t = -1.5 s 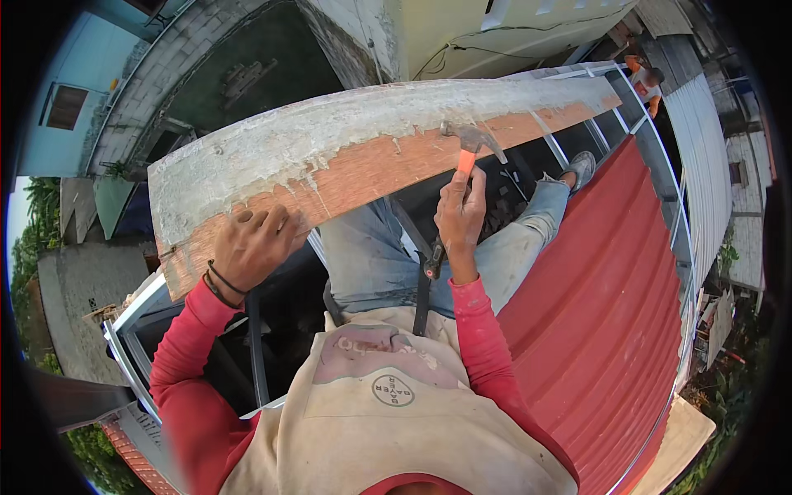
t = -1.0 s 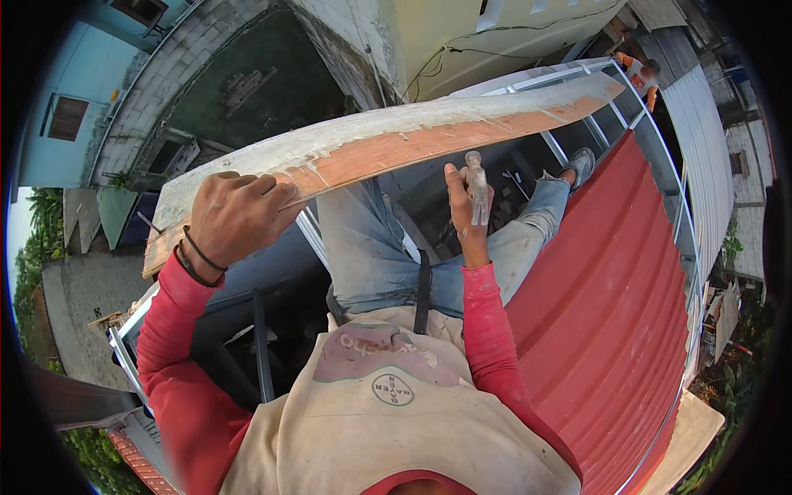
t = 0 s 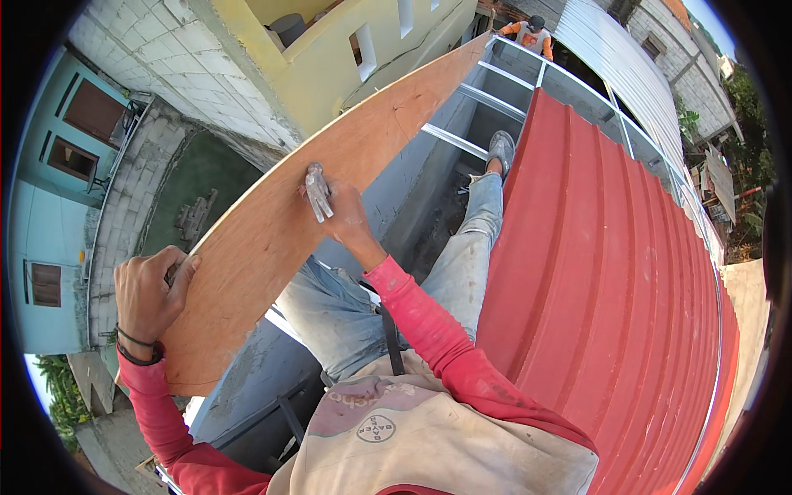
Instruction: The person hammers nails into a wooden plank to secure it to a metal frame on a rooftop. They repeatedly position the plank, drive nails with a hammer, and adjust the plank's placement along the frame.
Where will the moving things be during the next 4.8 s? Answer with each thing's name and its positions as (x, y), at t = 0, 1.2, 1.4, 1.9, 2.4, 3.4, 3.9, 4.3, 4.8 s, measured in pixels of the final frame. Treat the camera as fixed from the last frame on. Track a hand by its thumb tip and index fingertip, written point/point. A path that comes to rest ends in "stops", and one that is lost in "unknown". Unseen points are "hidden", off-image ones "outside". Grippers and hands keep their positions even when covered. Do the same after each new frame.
long cement-stained plywood plank: (328, 179) (297, 239) (299, 245) (297, 241) (297, 240) (284, 252) (279, 257) (283, 258) (311, 232)
claw hammer with orange and black handle: (319, 194) (377, 222) (390, 208) (405, 193) (394, 193) (219, 311) (219, 315) (217, 314) (213, 313)
left hand: (192, 260)/(178, 268) (206, 266)/(199, 281) (208, 270)/(201, 277) (156, 314)/(151, 318) (194, 369)/(196, 357) (198, 370)/(205, 346) (195, 362)/(201, 336) (189, 366)/(197, 338) (168, 365)/(179, 340)
right hand: (308, 197)/(310, 193) (359, 211)/(372, 214) (373, 197)/(386, 202) (379, 195)/(397, 194) (374, 199)/(389, 193) (199, 344)/(199, 330) (199, 358)/(205, 334) (197, 352)/(195, 334) (193, 356)/(188, 340)

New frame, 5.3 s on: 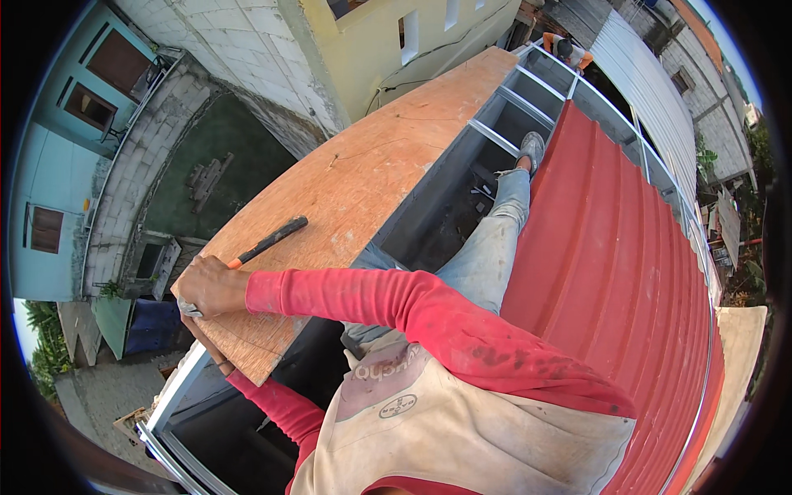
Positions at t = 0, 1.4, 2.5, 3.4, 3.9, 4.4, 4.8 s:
long cement-stained plywood plank: (359, 183) (366, 185) (350, 196) (333, 197) (343, 190) stops
claw hammer with orange and black handle: (235, 264) (235, 261) (236, 270) (210, 252) (250, 274) (244, 277) (203, 264)
left hand: (177, 307)/(194, 289) (184, 307)/(202, 302) (191, 311)/(205, 309) (197, 297)/(219, 298) (191, 305)/(215, 305) (204, 309)/(205, 302) (189, 300)/(211, 314)
right hand: (201, 309)/(200, 296) (192, 294)/(195, 285) (198, 305)/(195, 297) (178, 280)/(206, 269) (197, 314)/(213, 300) (207, 313)/(203, 305) (177, 279)/(200, 265)

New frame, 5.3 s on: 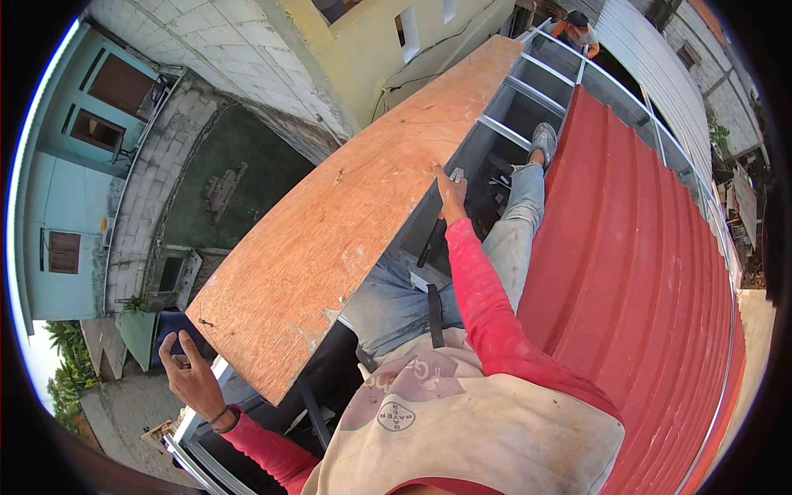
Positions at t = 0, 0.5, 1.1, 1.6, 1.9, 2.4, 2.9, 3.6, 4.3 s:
long cement-stained plywood plank: (365, 198) (378, 174) (378, 115) (366, 172) (376, 210) (338, 254) stops
claw hammer with orange and black handle: (445, 210) (436, 170) (364, 139) (379, 170) (385, 163) (453, 195) (454, 207) (431, 212) (430, 200)
left hand: (182, 334)/(174, 337) (327, 335)/(301, 302) (197, 356)/(188, 337) (190, 428)/(180, 421) (190, 412)/(183, 414) (200, 386)/(178, 397) (203, 382)/(189, 394) stops
right hand: (436, 162)/(455, 175) (434, 141)/(434, 142) (369, 99)/(374, 109) (374, 125)/(394, 126) (365, 132)/(383, 123) (457, 151)/(447, 158) (458, 191)/(445, 200) (431, 194)/(428, 202) (422, 188)/(425, 195)

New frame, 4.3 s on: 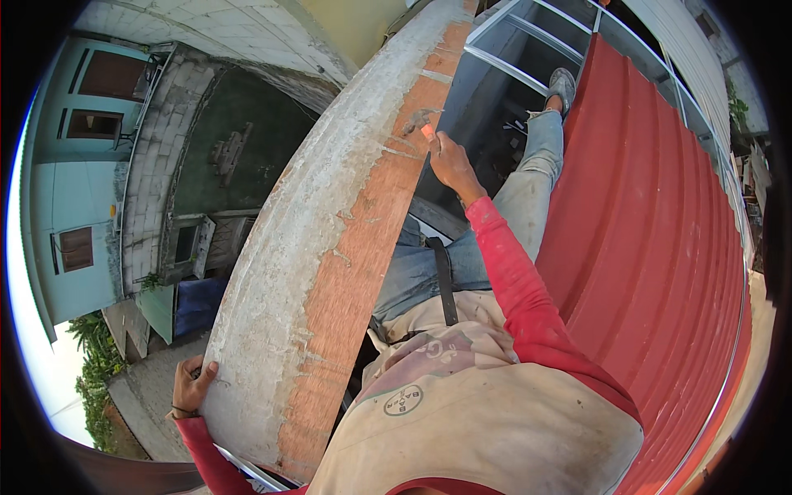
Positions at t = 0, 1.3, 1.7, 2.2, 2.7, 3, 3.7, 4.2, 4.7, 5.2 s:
long cement-stained plywood plank: (344, 213) (350, 164) (358, 158) (330, 186) (273, 187) (261, 231) (251, 222) (255, 213) (251, 236) (236, 248)
claw hammer with orange and black handle: (438, 148) (424, 171) (425, 170) (457, 184) (484, 165) (488, 182) (476, 168) (337, 169) (305, 200) (293, 203)
left hand: (216, 363)/(206, 375) (293, 201)/(286, 188) (297, 199)/(288, 181) (298, 190)/(285, 158) (266, 175)/(268, 149) (275, 207)/(277, 183) (258, 208)/(269, 198) (214, 220)/(219, 214) (196, 261)/(199, 258) (195, 296)/(200, 283)
right hand: (429, 135)/(433, 143) (394, 172)/(422, 166) (395, 172)/(422, 167) (435, 176)/(452, 182) (466, 155)/(477, 166) (469, 171)/(482, 177) (460, 164)/(466, 170) (328, 185)/(327, 168) (304, 211)/(302, 202) (293, 211)/(292, 203)

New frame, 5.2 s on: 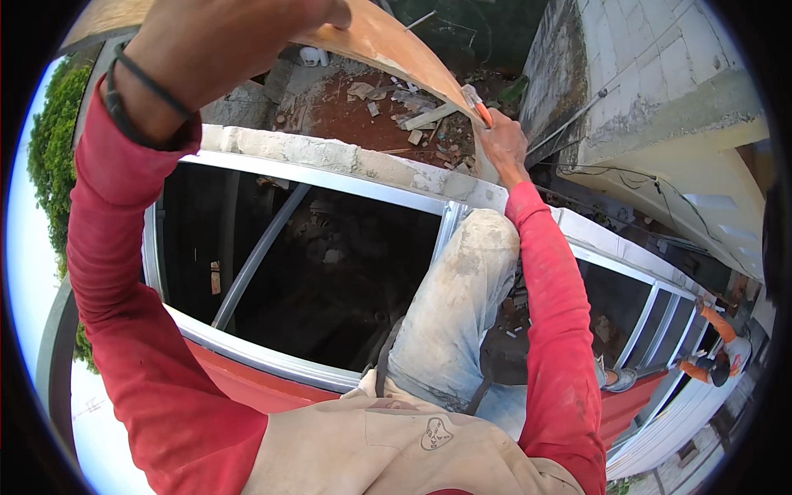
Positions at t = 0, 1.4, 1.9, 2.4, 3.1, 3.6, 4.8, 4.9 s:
long cement-stained plywood plank: (402, 56) (479, 162) (492, 178) (488, 175) (483, 175) (476, 175) (521, 166) (524, 175)
claw hammer with orange and black handle: (486, 119) (503, 178) (517, 197) (526, 198) (521, 200) (516, 194) (554, 176) (558, 185)
left hand: (273, 15)/(311, 11) (311, 144)/(327, 134) (336, 136)/(350, 127) (353, 131)/(364, 122) (361, 143)/(367, 132) (355, 146)/(358, 137) (383, 134)/(379, 123) (385, 142)/(379, 133)
right hand: (475, 123)/(483, 116) (495, 173)/(498, 166) (507, 185)/(511, 177) (514, 187)/(518, 183) (510, 191)/(517, 188) (510, 190)/(511, 187) (552, 184)/(563, 178) (553, 190)/(563, 184)

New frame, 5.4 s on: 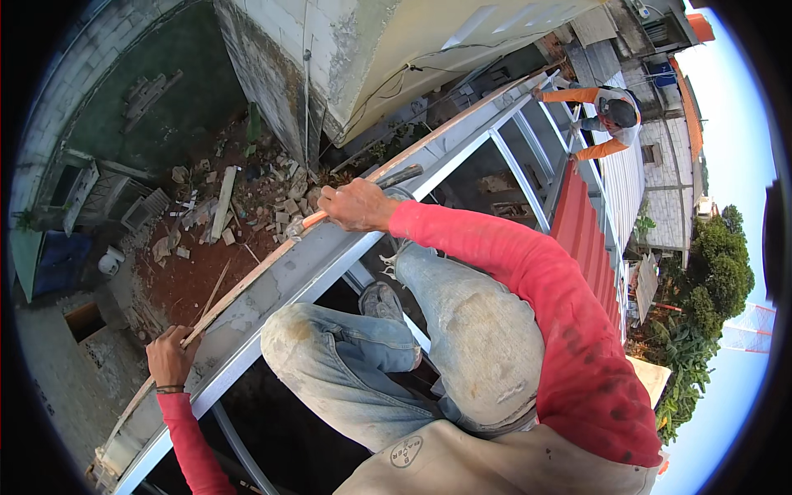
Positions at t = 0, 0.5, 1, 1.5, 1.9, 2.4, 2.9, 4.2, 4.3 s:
long cement-stained plywood plank: (291, 244) (222, 300) (214, 300) (169, 337) (155, 348) (155, 363) (146, 371) (158, 366) (156, 371)
claw hammer with orange and black handle: (340, 207) (338, 202) (338, 189) (287, 217) (275, 214) (241, 264) (228, 273) (229, 280) (228, 284)
left hand: (197, 336)/(187, 333) (204, 327)/(193, 323) (198, 324)/(185, 320) (144, 375)/(124, 373) (127, 384)/(106, 390) (130, 402)/(111, 408) (123, 406)/(104, 417) (126, 409)/(110, 418) (126, 412)/(110, 421)
right hand: (333, 214)/(334, 204) (339, 209)/(338, 196) (333, 193)/(334, 182) (279, 213)/(276, 208) (266, 215)/(261, 212) (237, 261)/(231, 258) (224, 268)/(217, 266) (229, 273)/(219, 273) (228, 277)/(218, 275)

